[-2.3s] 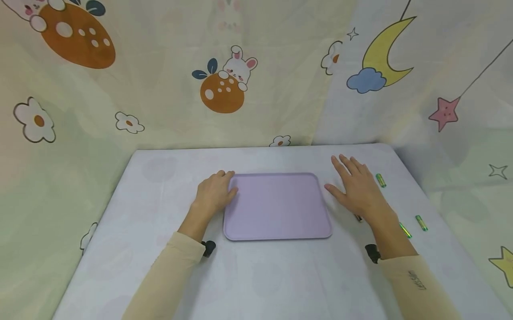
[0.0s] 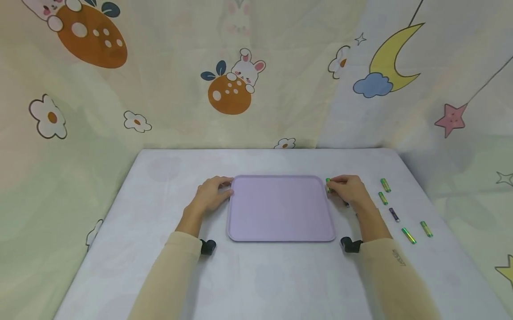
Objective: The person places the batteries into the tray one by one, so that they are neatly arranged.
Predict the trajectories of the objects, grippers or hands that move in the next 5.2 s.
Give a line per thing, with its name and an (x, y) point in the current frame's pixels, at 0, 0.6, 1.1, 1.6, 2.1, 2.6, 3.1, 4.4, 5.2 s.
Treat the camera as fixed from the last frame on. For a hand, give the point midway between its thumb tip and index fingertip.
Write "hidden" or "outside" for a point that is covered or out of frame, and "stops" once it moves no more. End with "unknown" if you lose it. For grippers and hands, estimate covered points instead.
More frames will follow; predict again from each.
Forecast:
green and yellow AA battery: (329, 186) (287, 194) (255, 203) (237, 209) (233, 210) stops
green and yellow AA battery: (378, 216) (378, 216) (378, 216) (378, 216) (378, 216) (378, 216) (378, 216) (379, 216) (366, 206)
right hand: (332, 183) (289, 192) (255, 202) (238, 207) (248, 206) (277, 203) (320, 195) (384, 209) (370, 203)

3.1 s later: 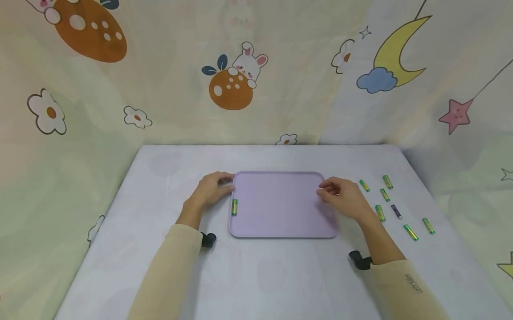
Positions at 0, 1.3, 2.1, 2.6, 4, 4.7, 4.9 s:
green and yellow AA battery: (380, 212) (381, 213) (369, 203) (332, 194) (244, 205) (240, 207) (240, 207)
right hand: (322, 192) (386, 206) (372, 200) (336, 190) (244, 203) (248, 202) (253, 203)

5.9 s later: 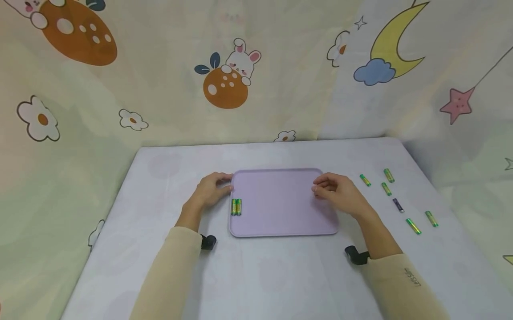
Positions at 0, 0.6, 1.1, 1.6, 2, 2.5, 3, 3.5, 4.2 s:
green and yellow AA battery: (389, 175) (389, 175) (389, 175) (389, 175) (389, 175) (388, 177) (386, 170) (349, 172) (286, 190)
right hand: (316, 189) (356, 175) (391, 161) (409, 168) (401, 171) (395, 175) (389, 167) (350, 168) (288, 187)

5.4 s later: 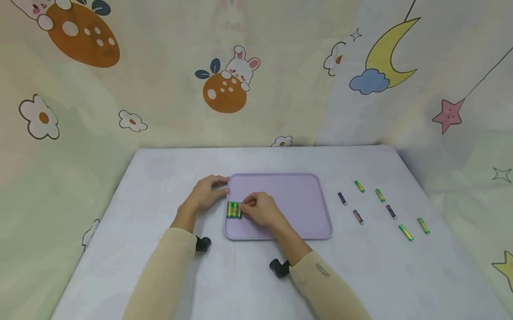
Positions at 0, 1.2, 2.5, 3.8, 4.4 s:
right hand: (242, 207) (274, 209) (341, 191) (368, 177) (362, 181)

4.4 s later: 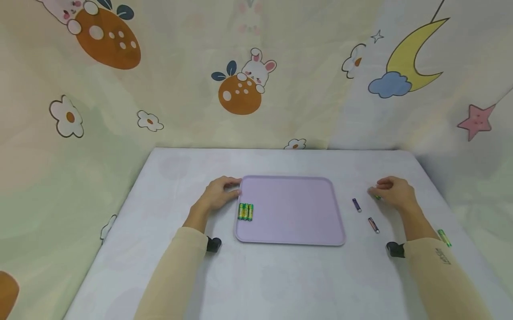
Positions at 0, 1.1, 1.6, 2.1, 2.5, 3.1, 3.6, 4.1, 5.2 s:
small green and yellow battery: (375, 193) (360, 187) (334, 189) (306, 194) (285, 203) (265, 213) (255, 213) stops
right hand: (379, 187) (362, 181) (337, 182) (307, 190) (286, 197) (265, 207) (260, 209) (269, 209) (293, 207)

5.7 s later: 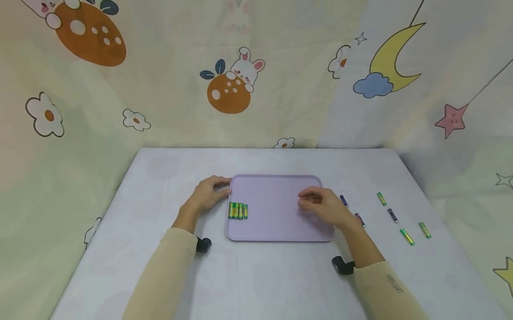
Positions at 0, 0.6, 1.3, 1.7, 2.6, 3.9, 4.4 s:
small green and yellow battery: (382, 198) (382, 198) hidden hidden (383, 199) (367, 191) (330, 190)
right hand: (302, 202) (334, 194) (362, 189) (376, 189) (388, 191) (370, 188) (332, 186)

